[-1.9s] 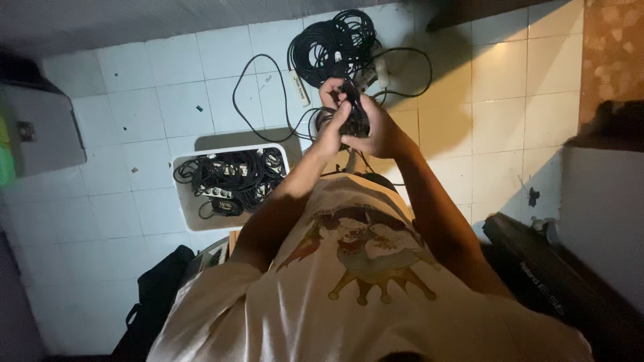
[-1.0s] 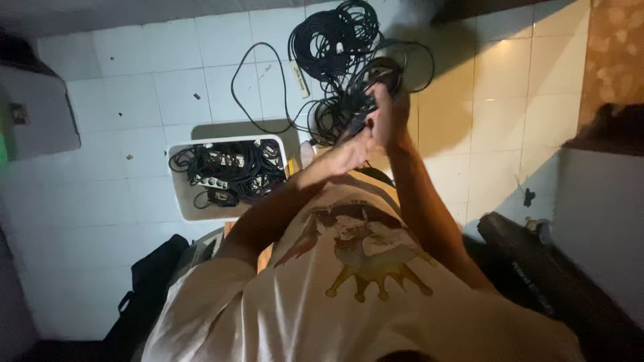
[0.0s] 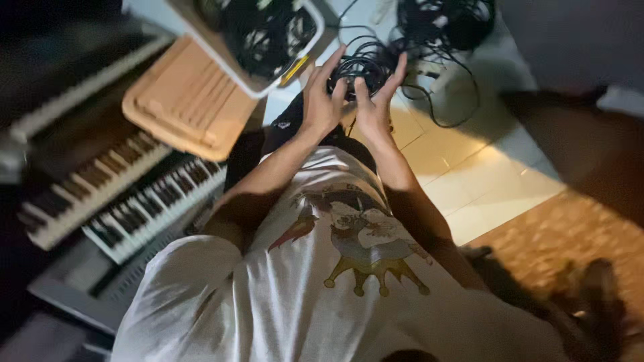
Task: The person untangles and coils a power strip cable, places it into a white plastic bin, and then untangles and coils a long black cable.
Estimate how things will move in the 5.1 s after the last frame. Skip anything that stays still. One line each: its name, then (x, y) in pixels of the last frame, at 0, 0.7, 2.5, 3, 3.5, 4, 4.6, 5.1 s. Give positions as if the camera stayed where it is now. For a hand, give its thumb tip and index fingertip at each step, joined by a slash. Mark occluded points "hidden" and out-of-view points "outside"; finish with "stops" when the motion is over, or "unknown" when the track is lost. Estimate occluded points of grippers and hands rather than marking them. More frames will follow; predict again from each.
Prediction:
small coiled black cable: (362, 68) (272, 54) hidden (284, 69) (267, 68) (259, 55) (259, 55) hidden
left hand: (339, 81)/(336, 49) (226, 56)/(215, 40) unknown
right hand: (358, 82)/(403, 54) (248, 47)/(236, 36) unknown

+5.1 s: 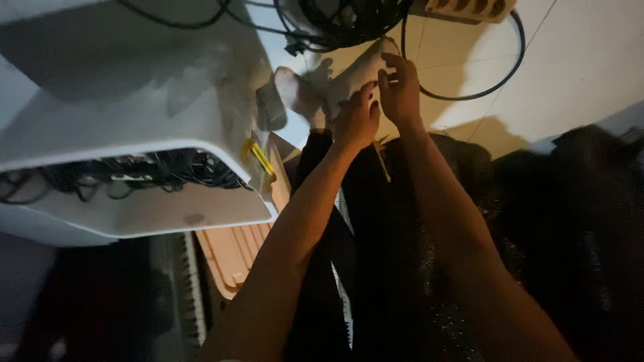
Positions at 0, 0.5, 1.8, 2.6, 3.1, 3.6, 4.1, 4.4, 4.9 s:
cream power strip with long black cord: (469, 8) (440, 30) outside outside hidden hidden hidden hidden outside
left hand: (376, 106)/(372, 84) (405, 68)/(411, 40) outside/(556, 328) outside unknown
right hand: (383, 70)/(386, 55) (418, 38)/(433, 34) outside outside outside outside outside outside unknown

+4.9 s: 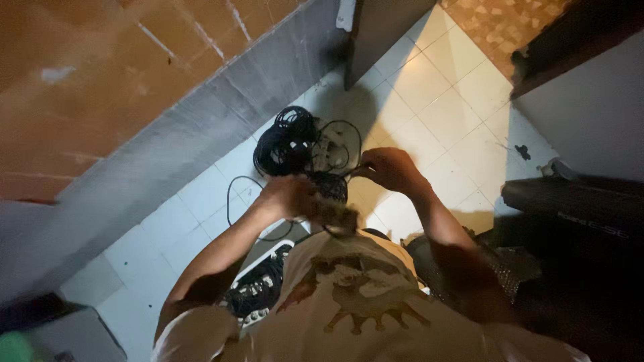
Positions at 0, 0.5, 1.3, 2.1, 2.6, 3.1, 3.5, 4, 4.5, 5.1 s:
cream power strip with long black cord: (324, 211) (302, 131) (324, 220) (322, 145) (340, 204) (329, 208) (324, 159) (317, 138) (329, 223) (321, 158)
left hand: (316, 209)/(312, 201) (288, 153)/(292, 146) (308, 218)/(304, 210) (303, 156)/(298, 164) (315, 193)/(326, 187) (316, 195)/(311, 197) (308, 162)/(302, 163) (301, 153)/(305, 156) (305, 206)/(309, 201) (300, 164)/(298, 166)
right hand: (354, 174)/(363, 168) (346, 213)/(334, 209) (354, 177)/(367, 167) (343, 212)/(333, 211) (344, 194)/(339, 190) (344, 175)/(352, 171) (341, 174)/(344, 173) (338, 198)/(330, 195) (346, 185)/(349, 183) (351, 192)/(343, 188)

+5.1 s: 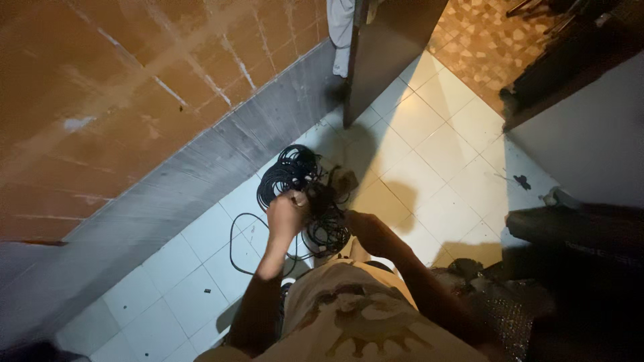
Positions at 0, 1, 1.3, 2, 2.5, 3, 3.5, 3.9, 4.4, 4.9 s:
cream power strip with long black cord: (322, 194) (322, 245) (310, 223) (322, 173) (335, 264) (315, 206) (318, 176) (337, 196) (327, 253) (316, 233)
left hand: (302, 201)/(300, 203) (308, 238)/(306, 233) (296, 220)/(289, 215) (307, 186)/(312, 190) (311, 243)/(317, 242) (305, 201)/(297, 204) (299, 187)/(299, 188) (317, 196)/(325, 200) (301, 242)/(304, 239) (311, 225)/(305, 224)
right hand: (352, 227)/(344, 223) (350, 201)/(351, 201) (346, 215)/(350, 213) (336, 233)/(334, 232) (354, 218)/(357, 215) (344, 213)/(348, 204) (353, 239)/(343, 236) (340, 245)/(332, 241) (343, 219)/(345, 211) (344, 206)/(354, 203)

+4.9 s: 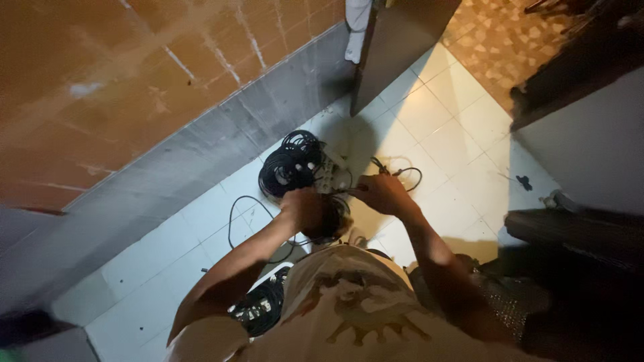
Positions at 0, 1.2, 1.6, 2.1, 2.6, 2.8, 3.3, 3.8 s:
cream power strip with long black cord: (322, 218) (339, 193) (341, 242) (324, 210) (335, 167) (340, 156) (305, 146) (343, 238)
left hand: (316, 210)/(311, 209) (320, 189)/(326, 192) (318, 217)/(322, 221) (318, 201)/(311, 203) (319, 166)/(315, 173) (318, 165)/(319, 170) (302, 157)/(315, 157) (321, 218)/(327, 216)
right hand: (352, 193)/(363, 191) (342, 229)/(339, 227) (357, 212)/(358, 205) (364, 199)/(368, 198) (361, 185)/(361, 172) (359, 182)/(360, 162) (359, 212)/(355, 210) (387, 164)/(391, 170)

